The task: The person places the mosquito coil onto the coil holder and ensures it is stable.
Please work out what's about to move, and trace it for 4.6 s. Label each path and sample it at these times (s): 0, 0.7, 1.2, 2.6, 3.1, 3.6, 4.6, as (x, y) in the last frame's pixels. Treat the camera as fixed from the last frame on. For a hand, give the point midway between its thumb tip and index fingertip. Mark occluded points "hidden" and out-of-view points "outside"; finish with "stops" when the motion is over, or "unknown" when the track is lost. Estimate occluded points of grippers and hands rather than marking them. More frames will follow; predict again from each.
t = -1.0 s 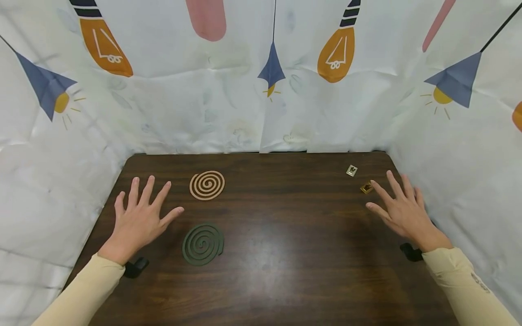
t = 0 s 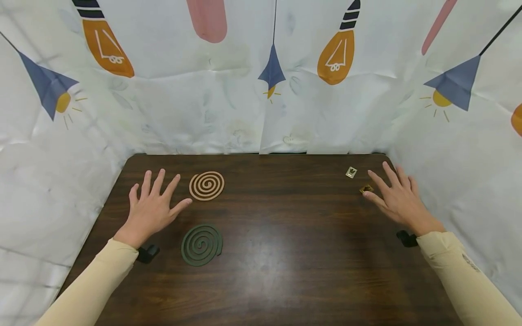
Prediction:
left hand: (173, 189) (177, 186) (181, 184) (185, 184) (189, 184) stops
right hand: (363, 183) (362, 179) (359, 175) (353, 173) (348, 175) (347, 176) (337, 181)

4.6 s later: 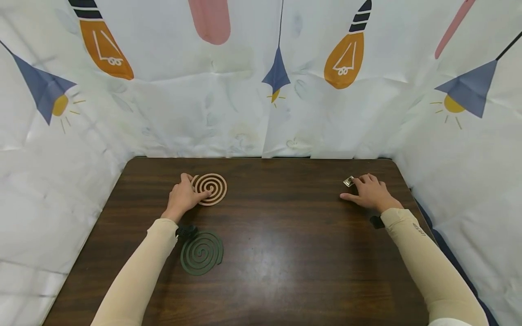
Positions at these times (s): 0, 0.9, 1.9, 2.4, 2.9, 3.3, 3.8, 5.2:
tan spiral mosquito coil: (210, 189) (210, 190) (214, 191) (217, 191) (218, 192) (220, 191) (222, 192) (242, 192)
silver metal coil holder: (349, 182) (345, 185) (341, 190) (341, 193) (335, 195) (328, 196) (321, 198) (311, 199)
left hand: (191, 186) (191, 185) (196, 184) (199, 186) (201, 186) (205, 185) (207, 184) (230, 188)
right hand: (342, 187) (338, 192) (334, 200) (334, 204) (328, 205) (321, 207) (314, 208) (301, 211)

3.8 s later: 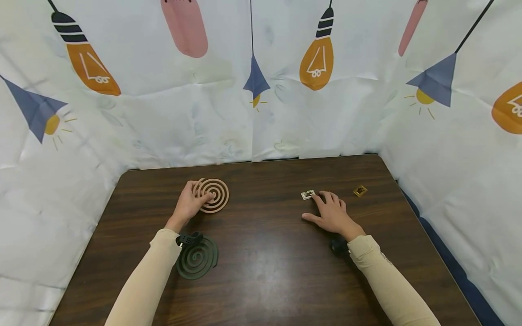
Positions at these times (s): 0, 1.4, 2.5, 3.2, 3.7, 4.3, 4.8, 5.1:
tan spiral mosquito coil: (212, 196) (231, 194) (242, 196) (251, 196) (254, 196) (259, 195) (264, 195) (267, 194)
silver metal coil holder: (308, 195) (298, 197) (291, 198) stops
left hand: (198, 189) (219, 191) (229, 193) (239, 188) (244, 189) (249, 187) (251, 186) (254, 185)
right hand: (302, 206) (289, 210) (283, 212) (282, 211) (283, 211) (281, 213) stops

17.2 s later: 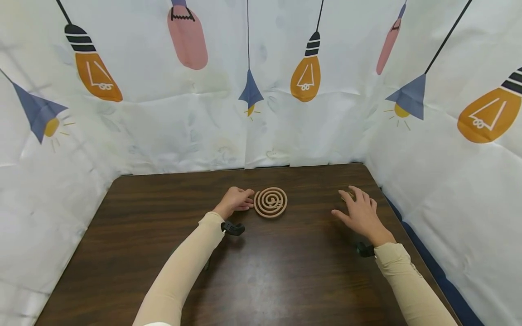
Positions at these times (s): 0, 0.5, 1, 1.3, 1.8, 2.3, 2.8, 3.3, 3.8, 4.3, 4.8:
dark green spiral mosquito coil: (190, 252) (190, 252) (190, 252) (190, 252) (190, 252) (190, 252) (190, 252) (188, 256) (187, 255) (184, 258) (181, 262)
left hand: (244, 194) (235, 193) (221, 197) (211, 201) (194, 214) (176, 231) (165, 246) (167, 254) (172, 256) stops
right hand: (331, 203) (343, 198) (346, 197) (348, 198) (346, 201) (344, 203) (343, 202) (343, 203) (344, 204) (346, 206) (347, 209)

